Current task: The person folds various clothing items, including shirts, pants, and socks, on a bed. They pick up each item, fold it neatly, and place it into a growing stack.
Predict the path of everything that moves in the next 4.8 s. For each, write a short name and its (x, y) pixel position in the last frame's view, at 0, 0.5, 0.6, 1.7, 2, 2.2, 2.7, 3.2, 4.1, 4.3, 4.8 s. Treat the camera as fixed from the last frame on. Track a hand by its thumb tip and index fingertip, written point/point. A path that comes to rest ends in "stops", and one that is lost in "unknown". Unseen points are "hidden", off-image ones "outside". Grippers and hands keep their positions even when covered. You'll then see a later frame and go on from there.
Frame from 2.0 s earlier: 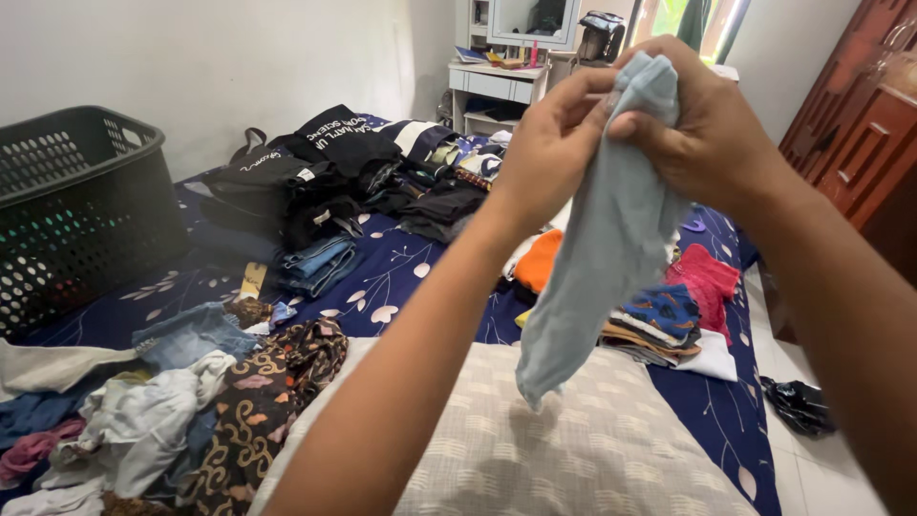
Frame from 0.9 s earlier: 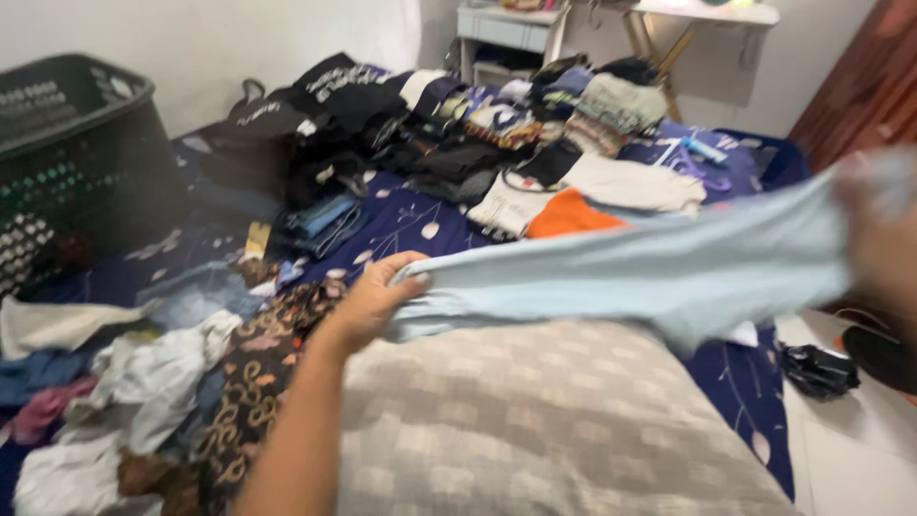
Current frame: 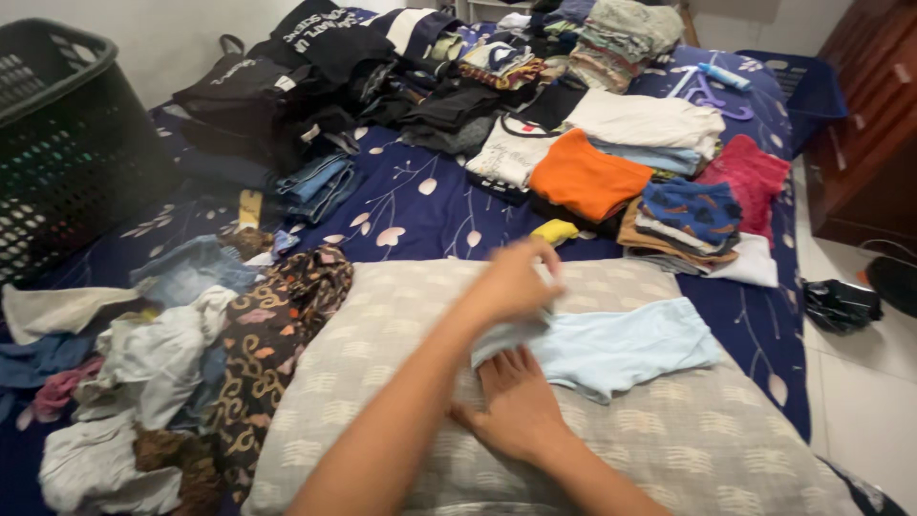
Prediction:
light blue baby pants: (602, 348) (617, 336) (616, 324) (635, 347) (649, 346) (657, 345) (652, 294) (610, 122) (580, 170) stops
white baby pants with navy print: (175, 348) (175, 348) (175, 348) (175, 348) (175, 348) (175, 348) (175, 348) (175, 348) (175, 348) (175, 348) (258, 273)
left hand: (554, 296)/(543, 280) (595, 258)/(573, 314) (589, 226)/(596, 285) (657, 357)/(632, 298) (663, 400)/(627, 296) (659, 397)/(629, 292) (521, 214)/(492, 193) (479, 207)/(467, 204) (332, 237)/(323, 223) (236, 284)/(212, 273) (271, 267)/(267, 250)
right hand: (447, 407)/(478, 350) (549, 338)/(552, 337) (609, 319)/(616, 325) (648, 313)/(648, 292) (661, 316)/(681, 299) (675, 302)/(676, 313) (656, 232)/(666, 214) (620, 126)/(634, 111) (380, 243)/(384, 212) (333, 297)/(327, 259) (388, 270)/(383, 253)

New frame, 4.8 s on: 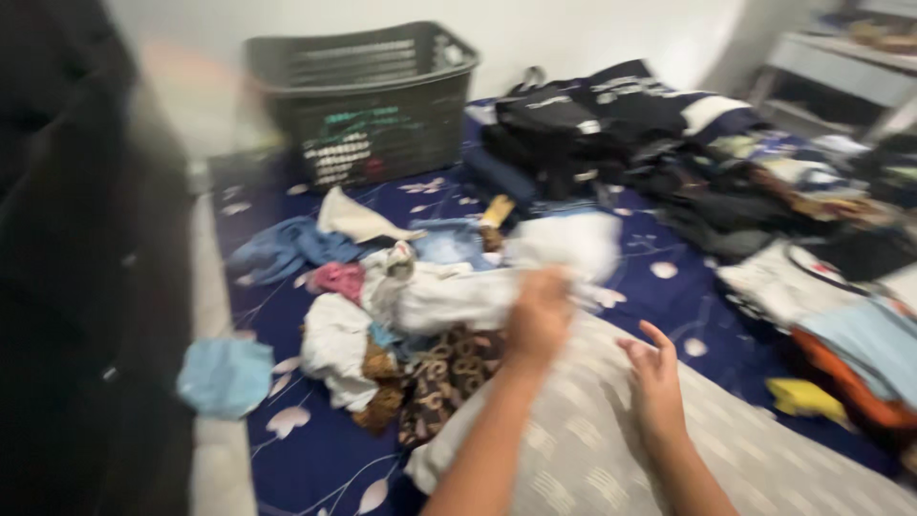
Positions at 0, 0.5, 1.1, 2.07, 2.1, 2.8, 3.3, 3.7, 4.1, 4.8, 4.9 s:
white baby pants with navy print: (509, 280) (747, 407) (800, 429) outside outside outside (903, 509) outside (796, 487) (839, 463) outside
left hand: (564, 293)/(568, 278) (750, 346)/(758, 341) (825, 413)/(814, 372) outside outside outside outside outside (784, 385)/(801, 396) (867, 502)/(892, 479) outside/(913, 506)
right hand: (647, 349)/(644, 329) (862, 412)/(838, 386) (858, 434)/(846, 424) outside outside (915, 431)/outside (912, 434)/(899, 417) outside/(898, 424) (903, 461)/(867, 444) (871, 457)/(858, 443) (883, 454)/(872, 438)

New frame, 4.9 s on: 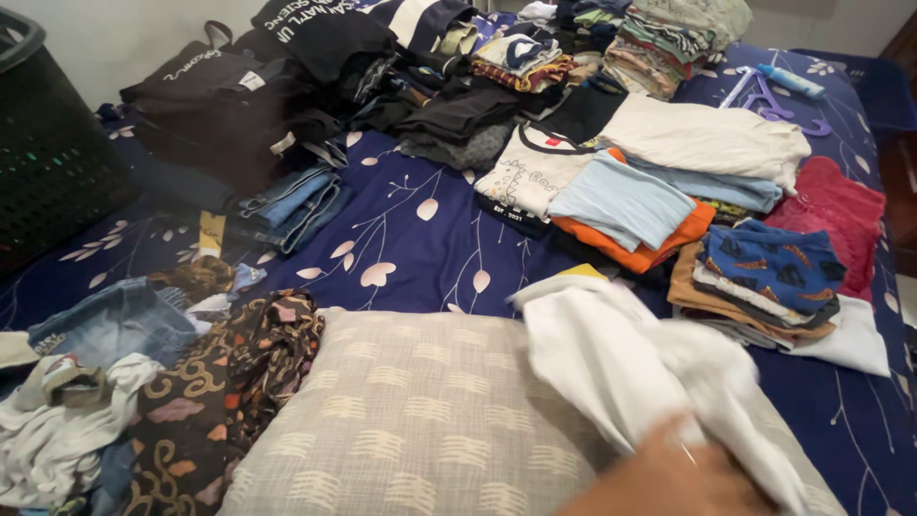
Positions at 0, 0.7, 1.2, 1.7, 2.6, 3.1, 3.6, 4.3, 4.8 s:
white baby pants with navy print: (645, 373) (683, 362) (715, 410) (613, 289) (640, 342) (715, 372) outside (842, 335) (586, 505)
left hand: (636, 450)/(642, 401) (676, 470)/(691, 438) (686, 465)/(695, 466) (411, 252)/(428, 255) (590, 356)/(568, 336) (661, 290)/(620, 264) outside (473, 154)/(483, 137) outside/(428, 508)
right hand: (610, 344)/(598, 333) (615, 331)/(608, 308) (602, 347)/(596, 315) (786, 306)/(770, 300) (723, 330)/(701, 325) (899, 375)/(888, 345) outside outside outside

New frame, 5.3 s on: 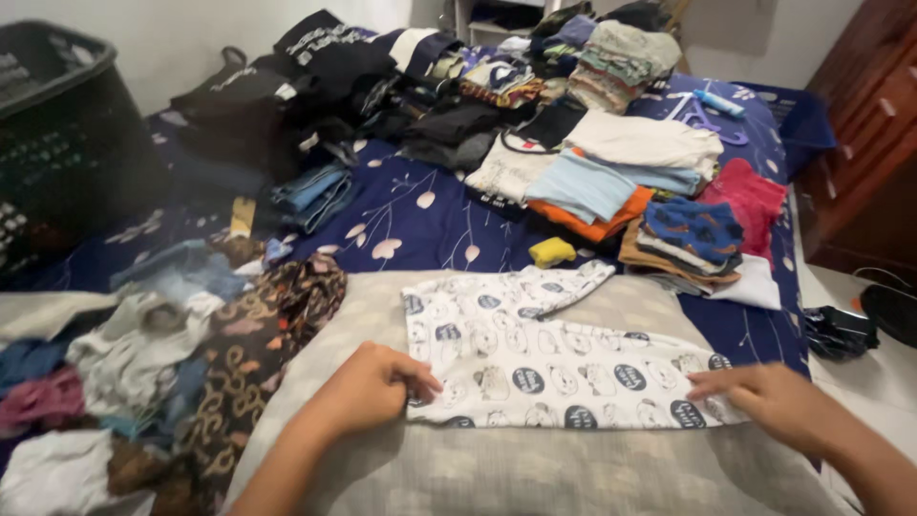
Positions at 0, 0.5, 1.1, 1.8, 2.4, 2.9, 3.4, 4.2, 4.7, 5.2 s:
white baby pants with navy print: (545, 361) (519, 349) (566, 358) (574, 366) (574, 382) (564, 375) (511, 383) (582, 362) (593, 376) (618, 280)
left hand: (394, 383)/(436, 374) (450, 293)/(426, 281) (433, 316)/(432, 301) (450, 419)/(447, 400) (564, 389)/(542, 331) (471, 349)/(446, 317) (448, 343)/(426, 318) (624, 379)/(590, 326) (600, 438)/(614, 379) (570, 254)/(589, 256)
right hand: (716, 378)/(681, 373) (569, 258)/(586, 257) (710, 297)/(702, 259) (772, 382)/(743, 368) (642, 374)/(652, 340) (689, 371)/(740, 375) (528, 389)/(551, 355) (535, 442)/(553, 427) (691, 388)/(670, 367) (692, 313)/(652, 283)

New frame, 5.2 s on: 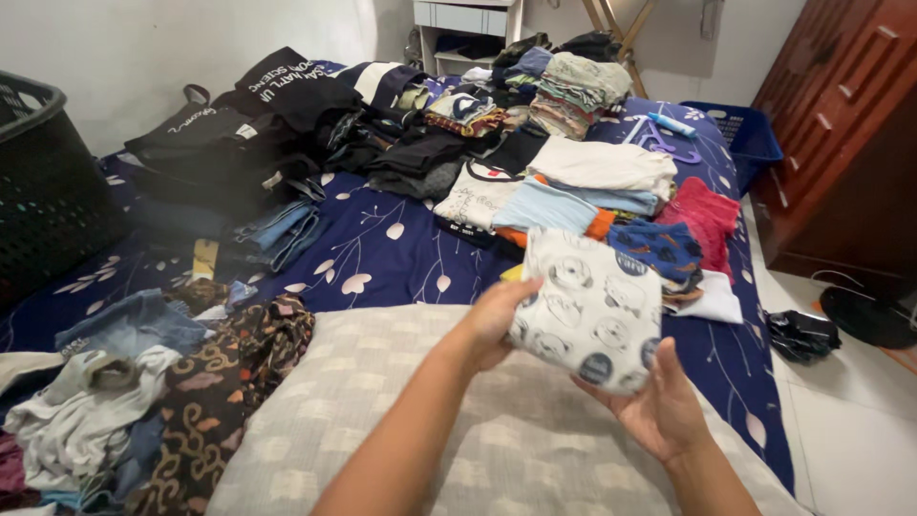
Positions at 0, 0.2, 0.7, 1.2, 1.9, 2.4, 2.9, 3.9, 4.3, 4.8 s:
white baby pants with navy print: (587, 311) (573, 345) (570, 175) (574, 212) (544, 202) stops
white long-sleeved baby shirt: (83, 416) (83, 416) (83, 416) (83, 416) (83, 416) (83, 416) (83, 416) (515, 348) (482, 355) (491, 341)
small gray-beige sock: (107, 373) (107, 373) (107, 373) (107, 373) (107, 373) (202, 289) (492, 303) (499, 304) stops
left hand: (539, 286)/(560, 287) (521, 328)/(526, 296) (451, 275)/(453, 264) (447, 276)/(445, 267) (70, 410)/outside (178, 308)/(163, 288) (164, 362)/(118, 354) (416, 381)/(410, 316) (440, 374)/(435, 330) (426, 300)/(427, 304)
right hand: (663, 343)/(623, 311) (596, 348)/(616, 304) (567, 192)/(574, 144) (552, 217)/(574, 186) (304, 396)/(288, 372) (305, 384)/(312, 330) (486, 301)/(471, 256) (501, 287)/(455, 275) (488, 379)/(480, 339) (560, 333)/(543, 315)

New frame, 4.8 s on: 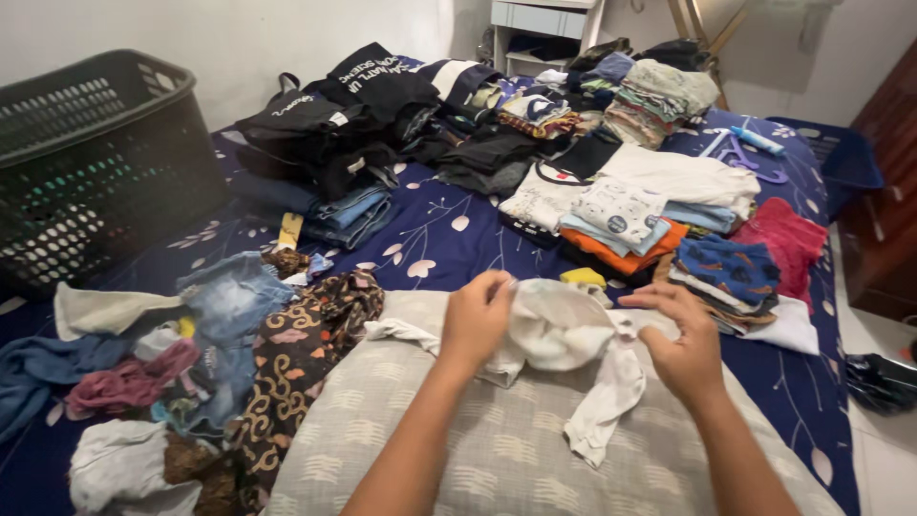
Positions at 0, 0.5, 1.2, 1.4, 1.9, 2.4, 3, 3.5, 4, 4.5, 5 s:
white long-sleeved baby shirt: (559, 337) (641, 347) (687, 371) (681, 360) (694, 382) (539, 323) (634, 359) (681, 361) (554, 311) (529, 283) (595, 219)
left hand: (513, 287)/(511, 292) (700, 443)/(680, 376) (691, 476)/(700, 459) (660, 380)/(623, 361) (658, 466)/(634, 457) (381, 266)/(389, 270) (762, 514)/(794, 477) (671, 497)/(695, 455) (475, 251)/(479, 258) (511, 260)/(522, 260) (533, 269)/(507, 247)
right hand: (638, 335)/(622, 315) (591, 325)/(585, 303) (622, 321)/(619, 297) (627, 335)/(620, 310) (633, 253)/(621, 220) (760, 251)/(752, 230) (580, 289)/(568, 271) (606, 302)/(589, 287) (653, 316)/(630, 308) (604, 334)/(603, 289) (714, 153)/(688, 134)

